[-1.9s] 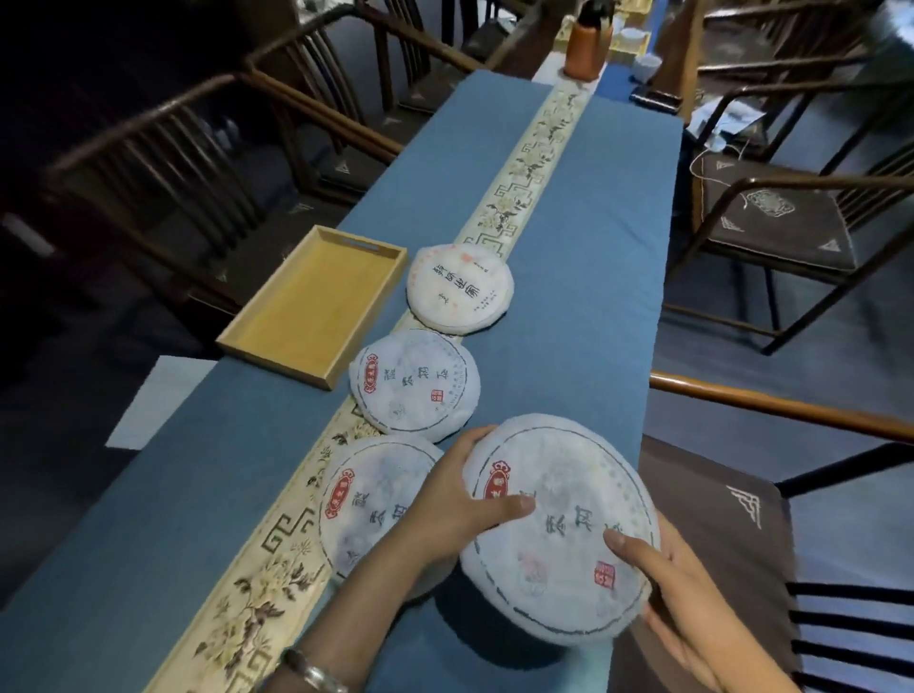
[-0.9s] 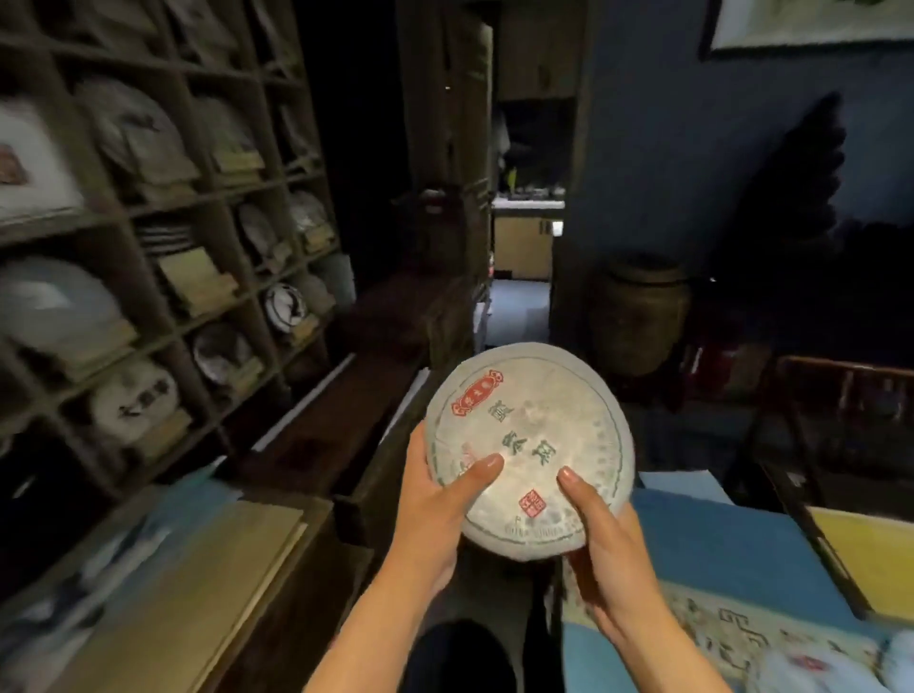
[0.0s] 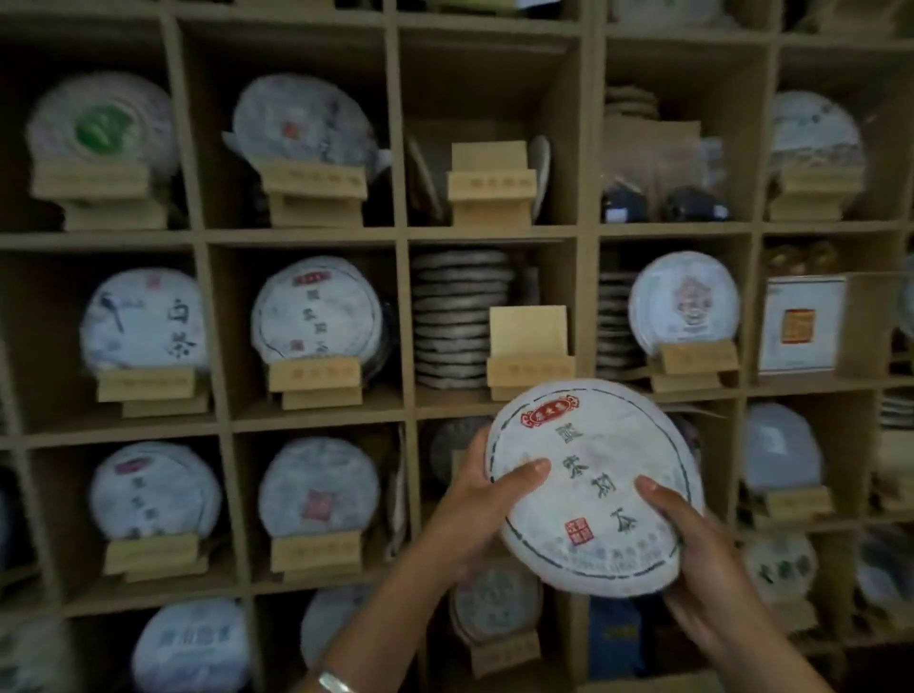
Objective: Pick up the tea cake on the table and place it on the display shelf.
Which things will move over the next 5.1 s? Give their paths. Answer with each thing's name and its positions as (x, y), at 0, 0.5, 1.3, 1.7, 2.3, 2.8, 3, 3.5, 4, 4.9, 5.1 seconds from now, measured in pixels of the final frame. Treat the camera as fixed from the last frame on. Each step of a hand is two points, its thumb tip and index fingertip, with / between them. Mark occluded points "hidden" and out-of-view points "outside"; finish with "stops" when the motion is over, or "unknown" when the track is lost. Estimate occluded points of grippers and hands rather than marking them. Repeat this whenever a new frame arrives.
white paper-wrapped tea cake with red label: (594, 486) (641, 391) (723, 378) (740, 355) (726, 351) (690, 393) (672, 402) (675, 450) (665, 439) (641, 436) (633, 428)
wooden tea cake display stand: (528, 357) (528, 357) (542, 358) (590, 401) (679, 490) (663, 518) (651, 519) (658, 570) (676, 567) (658, 559) (650, 547)
left hand: (553, 464)/(525, 428) (504, 335)/(488, 345) (539, 368)/(505, 348) (593, 410)/(557, 370) (666, 503)/(621, 447) (673, 560)/(603, 467) (659, 550)/(589, 462) (653, 594)/(596, 499) (671, 613)/(614, 489) (665, 604)/(593, 491) (647, 571)/(588, 479)
right hand: (631, 483)/(621, 451) (676, 389)/(670, 370) (767, 373)/(760, 356) (795, 356)/(792, 328) (784, 359)/(793, 324) (746, 397)/(759, 361) (736, 414)/(726, 393) (722, 402)/(721, 363) (722, 399)/(711, 370) (727, 433)/(712, 399) (722, 427)/(706, 405)

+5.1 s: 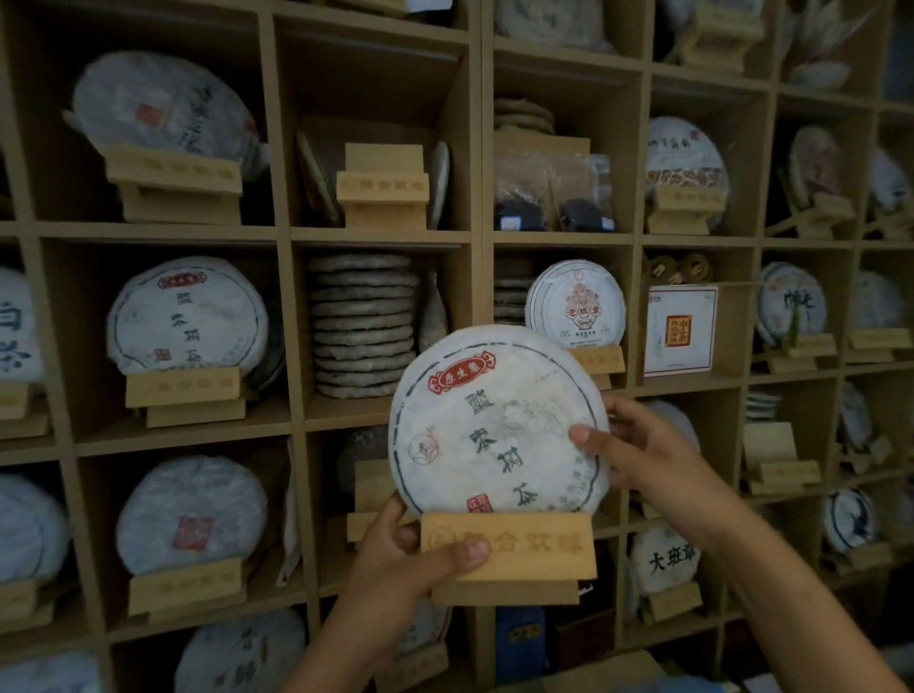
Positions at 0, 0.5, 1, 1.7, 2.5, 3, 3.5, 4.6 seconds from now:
white paper-wrapped tea cake with red label: (498, 433) (508, 429) (505, 447) (482, 405) (462, 400) (480, 411) (464, 418) (415, 311)
wooden tea cake display stand: (507, 554) (516, 556) (515, 574) (495, 526) (475, 519) (486, 539) (476, 552) (421, 387)
left hand: (493, 582)/(459, 488) (496, 578)/(459, 488) (494, 588)/(453, 495) (469, 530)/(437, 466) (454, 524)/(423, 460) (398, 420)/(387, 407) (393, 380)/(414, 375) (389, 389)/(366, 336)
right hand: (576, 429)/(566, 408) (528, 368)/(508, 362) (555, 381)/(504, 386) (515, 380)/(501, 354) (501, 507)/(501, 439) (511, 547)/(515, 465) (506, 554)/(506, 476) (430, 365)/(455, 333)

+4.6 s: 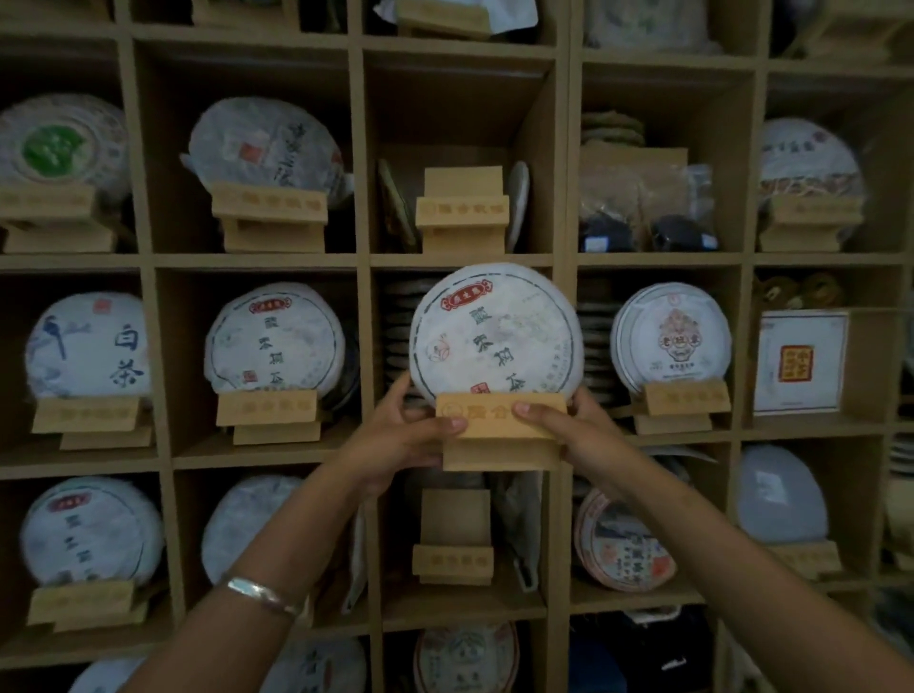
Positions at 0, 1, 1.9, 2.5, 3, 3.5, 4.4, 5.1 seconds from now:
wooden tea cake display stand: (500, 427) (487, 413) (494, 415) stops
left hand: (466, 428)/(441, 368) (461, 412)/(442, 373) (468, 410)/(463, 382) (470, 405)/(447, 384) (456, 416)/(436, 397) (507, 485)/(510, 472) unknown
right hand: (511, 405)/(535, 365) (498, 398)/(513, 381) (509, 400)/(520, 394) (512, 396)/(526, 396) (525, 417)/(546, 409) (575, 472)/(594, 452) unknown

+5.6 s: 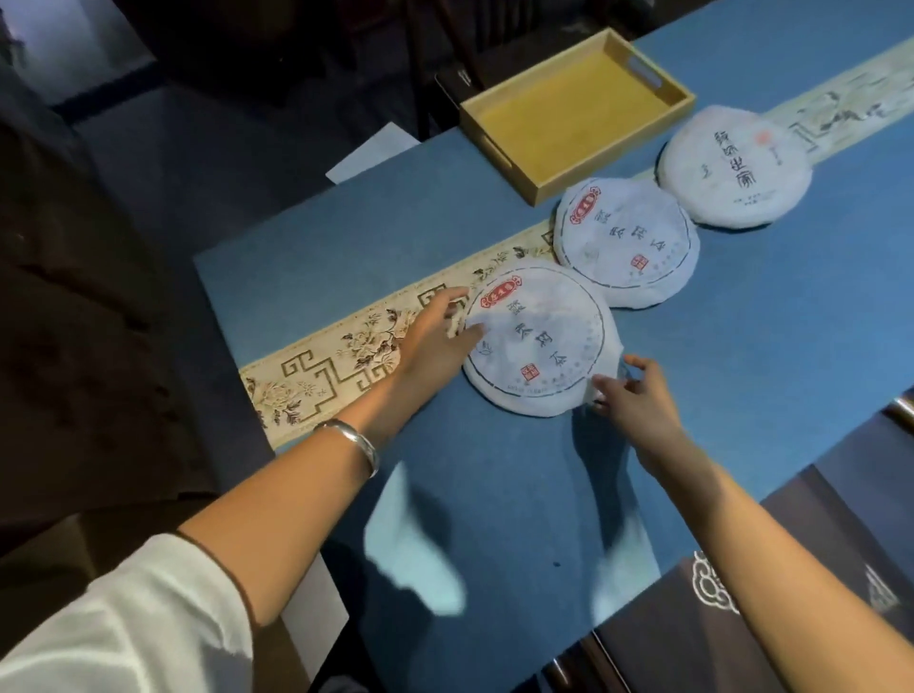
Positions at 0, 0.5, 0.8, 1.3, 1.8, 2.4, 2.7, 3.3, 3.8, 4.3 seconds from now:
white paper-wrapped tea cake with red label: (540, 337) (517, 361) (454, 424) (103, 531) outside hidden hidden hidden hidden hidden
left hand: (484, 327)/(469, 293) (484, 336)/(459, 308) (428, 397)/(404, 364) outside unknown
right hand: (595, 377)/(617, 362) (564, 381)/(574, 378) (507, 441)/(511, 436) (91, 556)/(111, 477) unknown

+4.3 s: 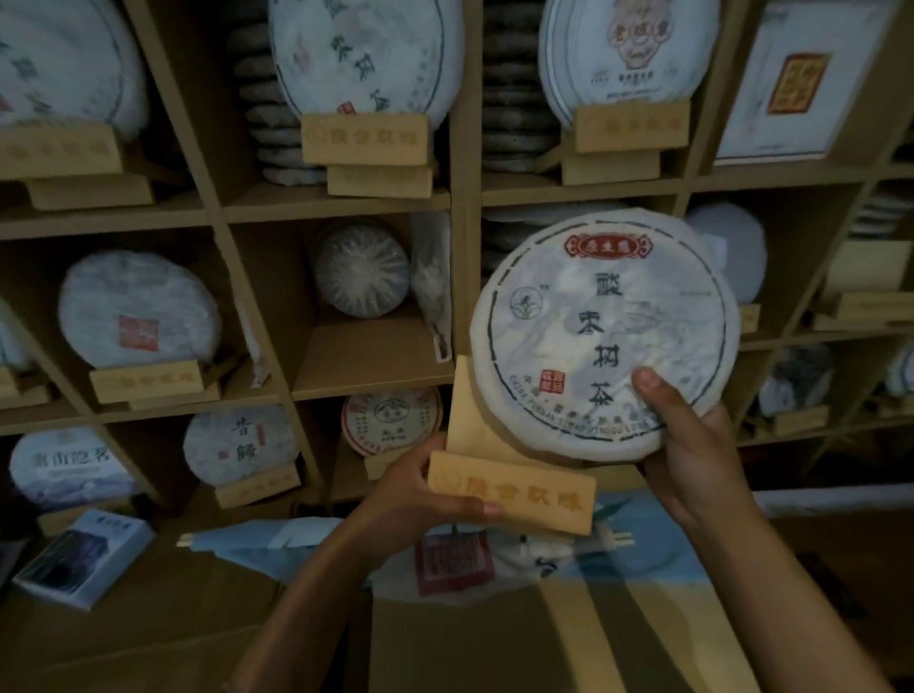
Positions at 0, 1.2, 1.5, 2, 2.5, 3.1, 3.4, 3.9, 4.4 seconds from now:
white paper-wrapped tea cake with red label: (604, 334) (562, 412) (549, 410) (512, 396) (512, 390) (535, 368) (519, 393) (503, 396) (510, 403)
wooden tea cake display stand: (510, 479) (571, 572) (563, 567) (529, 537) (521, 530) (535, 514) (516, 540) (495, 550) (498, 564)
left hand: (493, 518)/(479, 455) (554, 604)/(507, 511) (543, 606)/(500, 507) (527, 584)/(483, 503) (516, 567)/(483, 493) (525, 545)/(492, 474) (515, 561)/(475, 485) (486, 564)/(456, 485) (489, 575)/(457, 497)
right hand: (634, 370)/(650, 319) (668, 403)/(643, 386) (645, 422)/(631, 365) (641, 468)/(657, 421) (595, 473)/(598, 439) (653, 322)/(618, 288) (622, 391)/(555, 331) (639, 349)/(550, 316) (598, 352)/(532, 314)

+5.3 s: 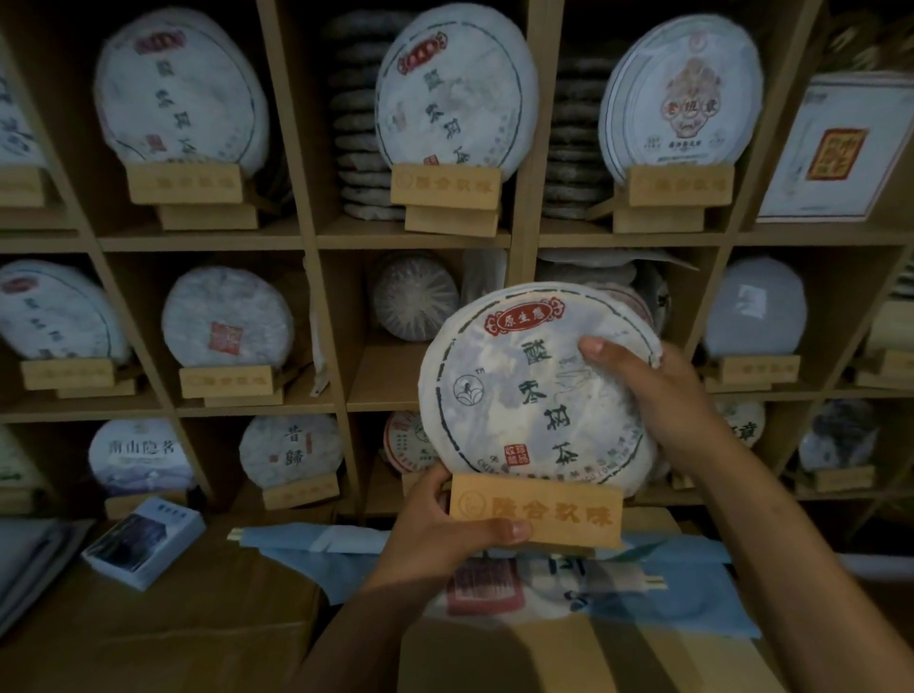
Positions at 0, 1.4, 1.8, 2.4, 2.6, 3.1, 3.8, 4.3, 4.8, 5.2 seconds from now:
white paper-wrapped tea cake with red label: (541, 394) (456, 315) (431, 318) (412, 312) (416, 312) (415, 309) (415, 307) (415, 307) hidden hidden
wooden tea cake display stand: (536, 514) (454, 406) (427, 397) (409, 370) (410, 367) (411, 360) (411, 363) (411, 363) hidden hidden
left hand: (526, 544)/(485, 478) (455, 430)/(423, 390) (419, 416)/(406, 394) (410, 381)/(399, 364) (409, 377)/(400, 360) (409, 371)/(394, 350) (390, 399)/(379, 381) (554, 458)/(562, 439) outside unknown
right hand: (589, 346)/(576, 336) (516, 382)/(520, 352) (467, 412)/(472, 379) (446, 384)/(450, 362) (446, 383)/(449, 356) (445, 376)/(446, 350) (458, 392)/(473, 372) (636, 494)/(646, 467) unknown

